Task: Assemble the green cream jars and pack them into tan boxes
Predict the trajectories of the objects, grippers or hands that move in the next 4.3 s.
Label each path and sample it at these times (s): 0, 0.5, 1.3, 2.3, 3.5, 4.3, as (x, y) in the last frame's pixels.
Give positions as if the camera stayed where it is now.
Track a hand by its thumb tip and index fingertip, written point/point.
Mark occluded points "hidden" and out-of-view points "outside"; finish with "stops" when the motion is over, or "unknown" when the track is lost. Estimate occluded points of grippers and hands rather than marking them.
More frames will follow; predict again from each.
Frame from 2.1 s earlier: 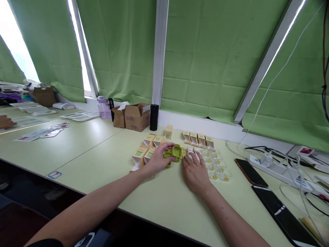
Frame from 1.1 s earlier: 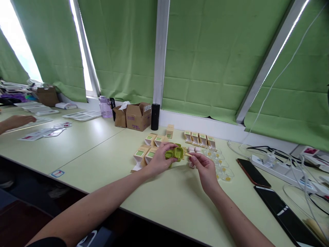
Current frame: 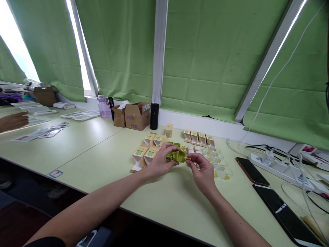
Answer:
left hand: (178, 163)/(181, 151) (179, 165)/(182, 153) (181, 169)/(184, 155) (181, 170)/(184, 155) (178, 158)/(178, 159) (178, 158)/(177, 161)

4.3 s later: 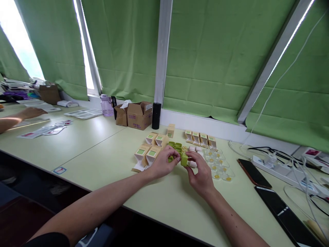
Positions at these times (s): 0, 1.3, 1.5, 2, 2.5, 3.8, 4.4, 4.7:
left hand: (180, 158)/(179, 161) (180, 157)/(178, 160) (181, 157)/(178, 159) (176, 152)/(176, 153) (184, 166)/(185, 150) (183, 163)/(185, 151) (184, 164)/(185, 149) (180, 161)/(184, 147)

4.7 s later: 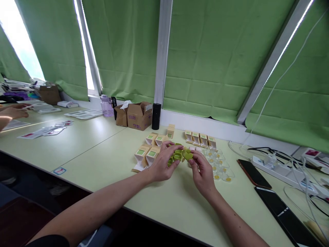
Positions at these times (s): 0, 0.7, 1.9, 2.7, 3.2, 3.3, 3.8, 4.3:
green jar lid: (187, 155) (185, 162) (179, 150) (180, 153) (180, 153) (181, 154) (182, 155) (183, 158)
small yellow loop spatula: hidden hidden (173, 150) (174, 152) (175, 152) (176, 152) (176, 154) (177, 157)
white inner cup: hidden hidden (200, 159) (193, 157) (194, 158) (194, 157) (191, 157) (189, 160)
left hand: (180, 161)/(184, 147) (185, 167)/(188, 156) (182, 160)/(179, 145) (184, 161)/(182, 148) (184, 162)/(183, 148) (184, 162)/(183, 148) (183, 163)/(185, 150) (184, 166)/(187, 153)
right hand: (191, 160)/(187, 157) (193, 157)/(188, 165) (205, 162)/(203, 159) (195, 160)/(194, 153) (192, 159)/(192, 154) (192, 158)/(192, 153) (191, 158)/(190, 154) (188, 159)/(186, 157)

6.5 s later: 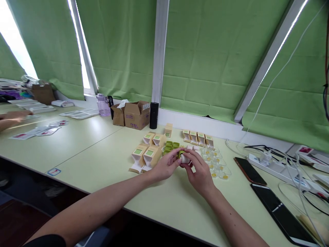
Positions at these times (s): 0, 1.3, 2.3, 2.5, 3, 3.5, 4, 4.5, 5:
green jar lid: (181, 154) (180, 155) (180, 155) (180, 155) (180, 155) (182, 154) (185, 154) (182, 156) (178, 148)
white inner cup: (185, 158) (183, 158) (181, 157) (182, 157) (183, 157) (187, 155) (186, 153) (184, 152) (183, 150)
left hand: (185, 159)/(188, 149) (187, 158)/(185, 148) (188, 161)/(187, 148) (187, 161)/(187, 149) (187, 160)/(186, 148) (181, 153)/(181, 146) (178, 154)/(179, 150) (178, 160)/(186, 150) (182, 155)/(179, 145)
right hand: (185, 162)/(181, 153) (186, 162)/(181, 152) (186, 162)/(181, 151) (185, 161)/(181, 151) (185, 162)/(181, 150) (185, 160)/(188, 151) (190, 153)/(190, 151) (189, 154)/(186, 161) (192, 154)/(189, 155)

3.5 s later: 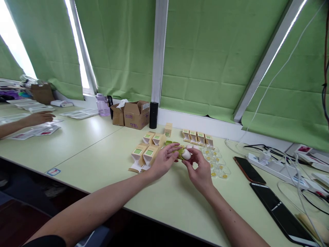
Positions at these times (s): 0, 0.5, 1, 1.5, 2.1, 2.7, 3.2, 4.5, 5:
green jar lid: (181, 154) (185, 153) (182, 156) (178, 148) (176, 147) (175, 145) (174, 145) (174, 147) (176, 148)
white inner cup: (187, 154) (185, 153) (184, 151) (182, 150) (181, 149) (179, 147) (178, 147) (178, 148) (179, 151)
clear jar with yellow sticker: hidden (213, 173) (213, 173) (214, 172) (215, 172) (203, 151) (191, 152) (187, 153) (185, 155)
left hand: (180, 153)/(181, 145) (178, 154)/(178, 149) (178, 159)/(185, 149) (181, 155)/(178, 144) (181, 153)/(177, 144) (178, 150)/(175, 142) (178, 150)/(175, 142) (178, 149)/(176, 144) (179, 151)/(176, 145)
right hand: (184, 160)/(187, 151) (189, 152)/(189, 151) (188, 154)/(185, 161) (191, 153)/(188, 155) (218, 170)/(215, 169) (208, 151)/(207, 153) (198, 151)/(194, 146) (185, 158)/(188, 147) (182, 160)/(187, 148)

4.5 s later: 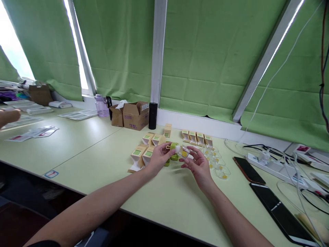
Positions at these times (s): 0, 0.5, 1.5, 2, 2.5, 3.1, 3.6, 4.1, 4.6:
green jar lid: (173, 148) (175, 149) (177, 151) (178, 154) (179, 154) (182, 153) (183, 153) (184, 152) (181, 155)
small yellow loop spatula: (168, 148) (170, 149) (172, 151) (174, 153) (177, 151) (181, 149) (182, 149) hidden hidden
clear jar with yellow sticker: (186, 154) (185, 156) (184, 158) (183, 159) (181, 159) (183, 157) stops
left hand: (177, 150)/(175, 144) (178, 152)/(176, 146) (181, 157)/(178, 148) (183, 160)/(180, 151) (183, 158)/(180, 148) (183, 162)/(180, 149) (180, 161)/(180, 149) (183, 161)/(180, 147) (185, 162)/(182, 148)
right hand: (185, 159)/(188, 148) (182, 161)/(186, 149) (183, 160)/(186, 152) (182, 160)/(184, 151) (182, 161)/(184, 151) (185, 157)/(186, 149) (186, 156)/(187, 149) (190, 154)/(188, 148) (183, 161)/(190, 147)

